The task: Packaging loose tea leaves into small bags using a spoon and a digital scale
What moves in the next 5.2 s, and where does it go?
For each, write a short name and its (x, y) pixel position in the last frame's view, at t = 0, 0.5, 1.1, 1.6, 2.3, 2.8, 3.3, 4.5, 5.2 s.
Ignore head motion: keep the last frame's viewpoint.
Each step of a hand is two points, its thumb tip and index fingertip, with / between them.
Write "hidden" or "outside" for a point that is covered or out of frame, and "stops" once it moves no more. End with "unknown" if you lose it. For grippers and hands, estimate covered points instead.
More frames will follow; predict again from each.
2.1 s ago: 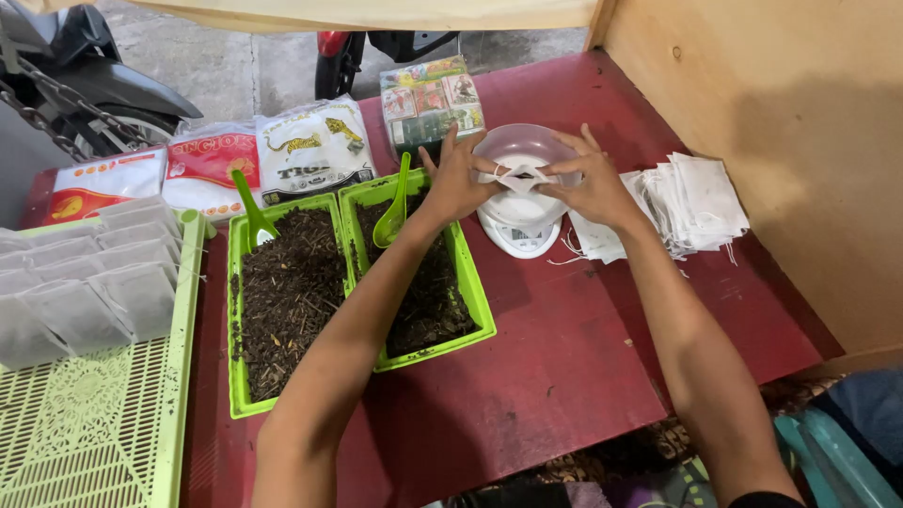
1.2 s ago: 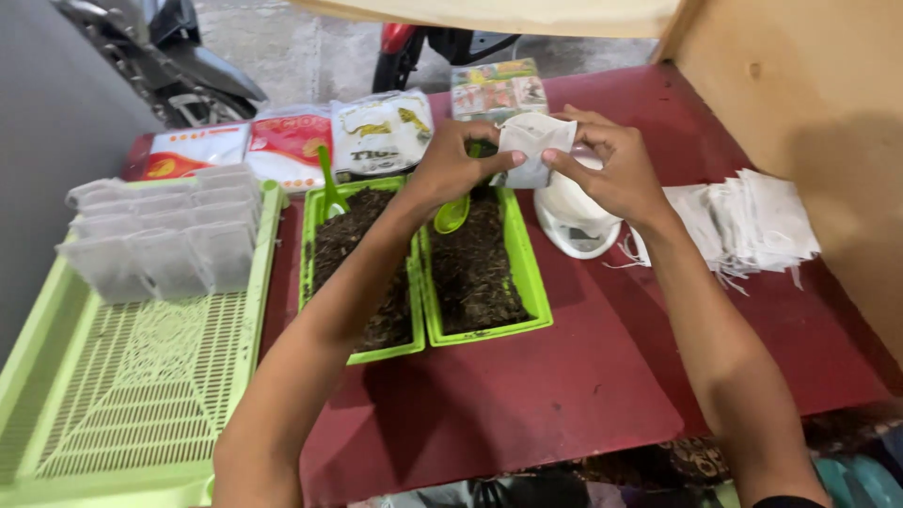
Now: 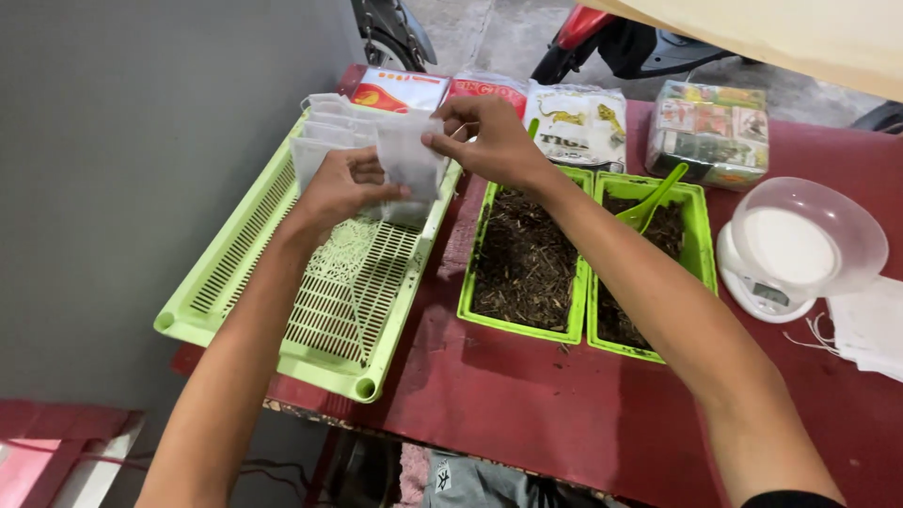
filled white tea bag: (411, 159) (398, 204) (403, 207) stops
left hand: (411, 198)/(410, 159) (390, 233)/(384, 201) (392, 238)/(371, 236) (412, 231)/(399, 233) (407, 225)/(397, 228) (373, 202)/(386, 218) (543, 191)/(531, 208) (811, 242)/(860, 252) (855, 350)/(858, 336)
right hand: (423, 141)/(431, 133) (427, 194)/(419, 186) (432, 195)/(425, 184) (430, 185)/(424, 178) (431, 184)/(421, 168) (515, 198)/(537, 211) (627, 240)/(635, 254) outside outside

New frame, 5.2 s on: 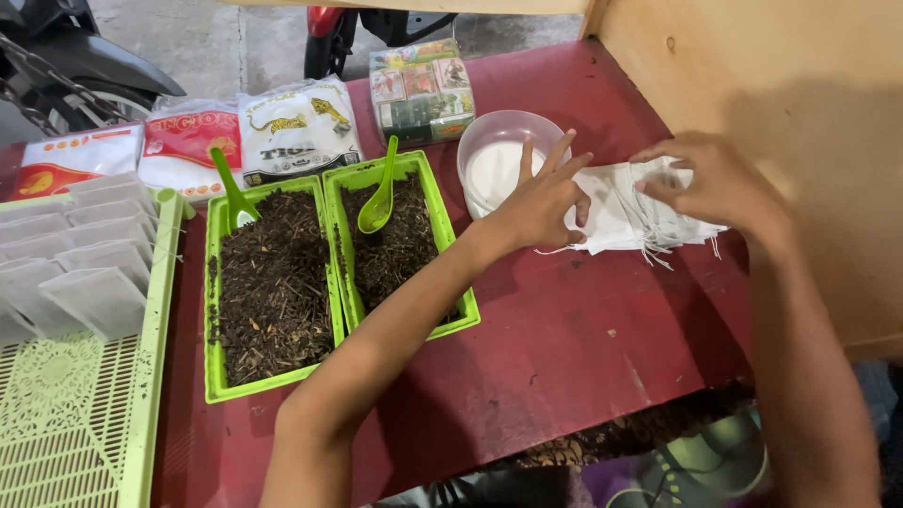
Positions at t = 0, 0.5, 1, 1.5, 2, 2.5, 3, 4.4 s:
white drawstring tea bag: (604, 212) (604, 212) (599, 211) (602, 213) (599, 206) (492, 191) (389, 168) (376, 244)
left hand: (578, 244)/(574, 232) (567, 244)/(571, 233) (589, 235)/(578, 222) (584, 219)/(582, 216) (580, 183)/(572, 187) (471, 174)/(467, 167) (383, 189)/(353, 168) (369, 220)/(353, 213)
right hand: (642, 190)/(634, 164) (609, 252)/(600, 232) (610, 238)/(600, 237) (609, 235)/(610, 220) (603, 184)/(595, 174) (501, 181)/(496, 171) (398, 162)/(406, 150) (394, 228)/(399, 221)

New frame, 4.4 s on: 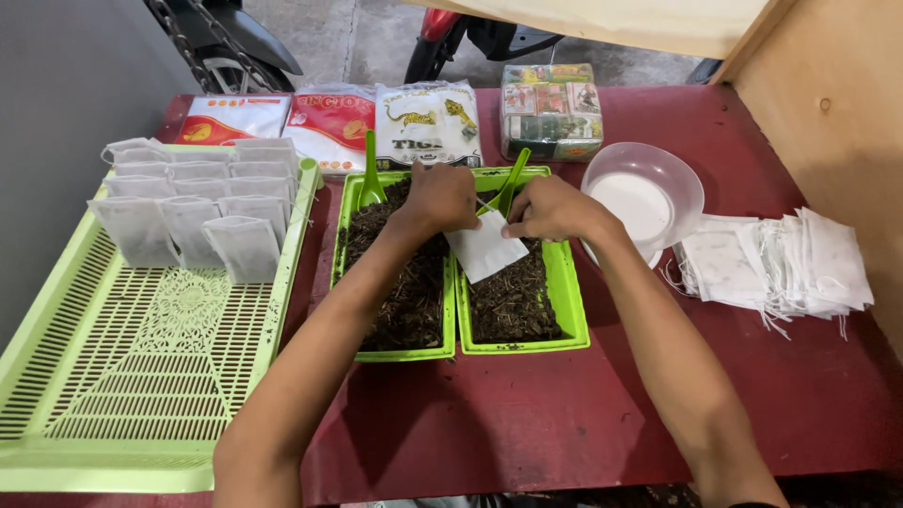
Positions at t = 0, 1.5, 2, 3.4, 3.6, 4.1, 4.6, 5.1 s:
white drawstring tea bag: (485, 246) (495, 212) (491, 219) (499, 213) (499, 222) (499, 170) (510, 171) (513, 169)
left hand: (481, 222)/(466, 212) (494, 182)/(486, 176) (488, 192)/(486, 186) (507, 199)/(515, 155) (500, 204)/(507, 181) (479, 170)/(488, 160) (476, 166)/(489, 147) (476, 162)/(485, 155)
right hand: (509, 234)/(511, 228) (519, 198)/(512, 181) (506, 207)/(499, 187) (518, 200)/(525, 151) (512, 208)/(521, 166) (538, 149)/(528, 146) (541, 143)/(536, 147) (541, 141)/(540, 149)

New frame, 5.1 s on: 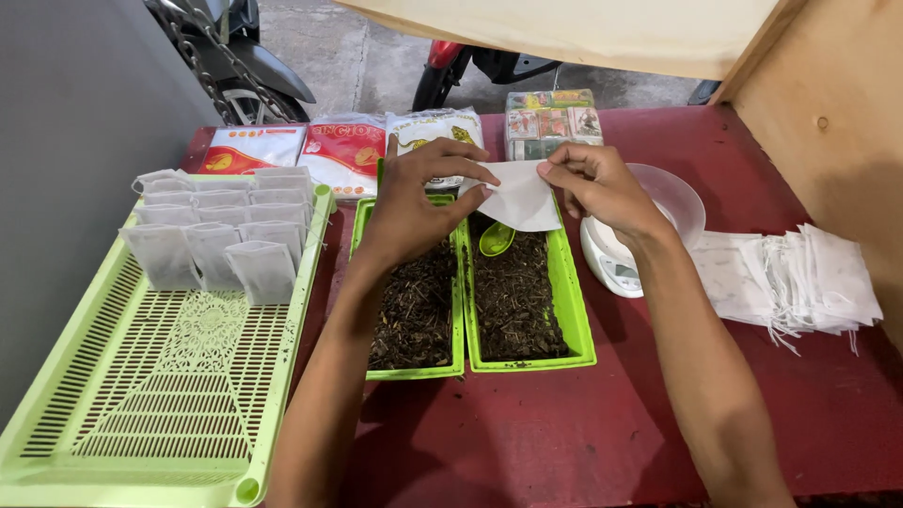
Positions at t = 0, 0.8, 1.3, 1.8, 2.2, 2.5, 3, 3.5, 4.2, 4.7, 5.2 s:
white drawstring tea bag: (516, 195) (510, 198) (510, 199) (504, 190) (504, 192) (505, 191) (508, 194) (507, 191) (504, 180) (490, 200) (520, 182)
left hand: (481, 189)/(489, 182) (470, 184)/(481, 179) (480, 183)/(486, 173) (475, 169)/(479, 163) (474, 170)/(479, 165) (470, 169)/(477, 163) (477, 175)/(487, 166) (472, 173)/(481, 163) (467, 168)/(475, 158) (480, 192)/(492, 181) (501, 202)/(486, 174)
right hand: (543, 167)/(542, 175) (538, 173)/(535, 183) (538, 177)/(532, 183) (538, 179)/(533, 188) (540, 177)/(535, 185) (540, 177)/(535, 187) (543, 179)/(537, 187) (541, 178)/(535, 184) (547, 175)/(534, 155) (502, 210)/(500, 179) (535, 178)/(539, 159)

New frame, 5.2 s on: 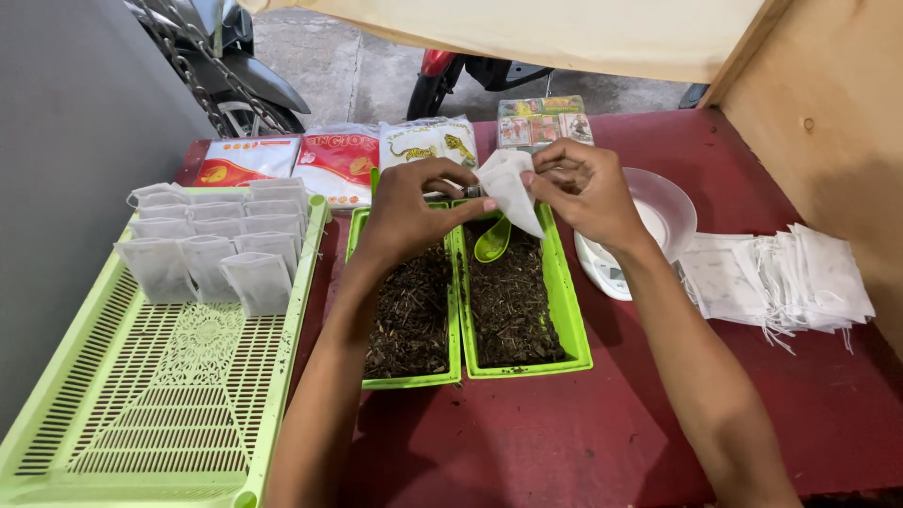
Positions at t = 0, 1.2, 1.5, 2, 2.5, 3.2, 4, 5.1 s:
white drawstring tea bag: (511, 188) (488, 188) (489, 188) (490, 189) (480, 186) (480, 195) (484, 200) (477, 228)
green plastic spoon: (498, 234) (498, 234) (498, 234) (499, 237) (507, 218) (526, 207) (524, 208) (517, 211)
left hand: (492, 208)/(477, 181) (466, 187)/(464, 175) (466, 188)/(466, 177) (469, 188)/(469, 177) (462, 188)/(460, 176) (463, 193)/(463, 183) (467, 195)/(467, 185) (470, 216)/(470, 211)
right hand: (526, 183)/(529, 165) (502, 221)/(503, 217) (499, 218)/(504, 217) (505, 210)/(524, 205) (517, 200)/(517, 198) (528, 188)/(529, 171) (529, 187)/(528, 178) (521, 197)/(517, 180)

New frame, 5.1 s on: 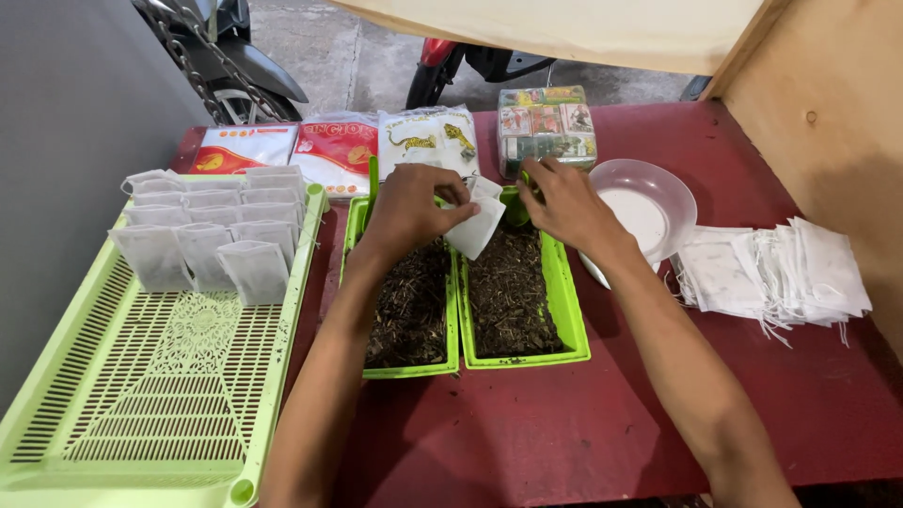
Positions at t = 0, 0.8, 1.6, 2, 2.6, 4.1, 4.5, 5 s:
white drawstring tea bag: (477, 219) (477, 202) (471, 199) (465, 199) (464, 201) (498, 235) (493, 247) (497, 236)
green plastic spoon: (518, 202) (508, 203) (502, 209) (500, 224) (511, 231) (551, 175) (532, 188) (521, 184)
left hand: (470, 207)/(470, 202) (465, 197)/(464, 191) (454, 194)/(464, 184) (453, 193)/(457, 188) (456, 198)/(460, 193) (494, 220)/(500, 216) (500, 226)/(501, 222) (500, 211)/(500, 208)
right hand: (522, 188)/(518, 171) (509, 189)/(508, 189) (510, 195)/(506, 195) (509, 211)/(500, 210) (518, 204)/(517, 208) (572, 146)/(569, 146) (540, 183)/(537, 173) (533, 177)/(531, 170)

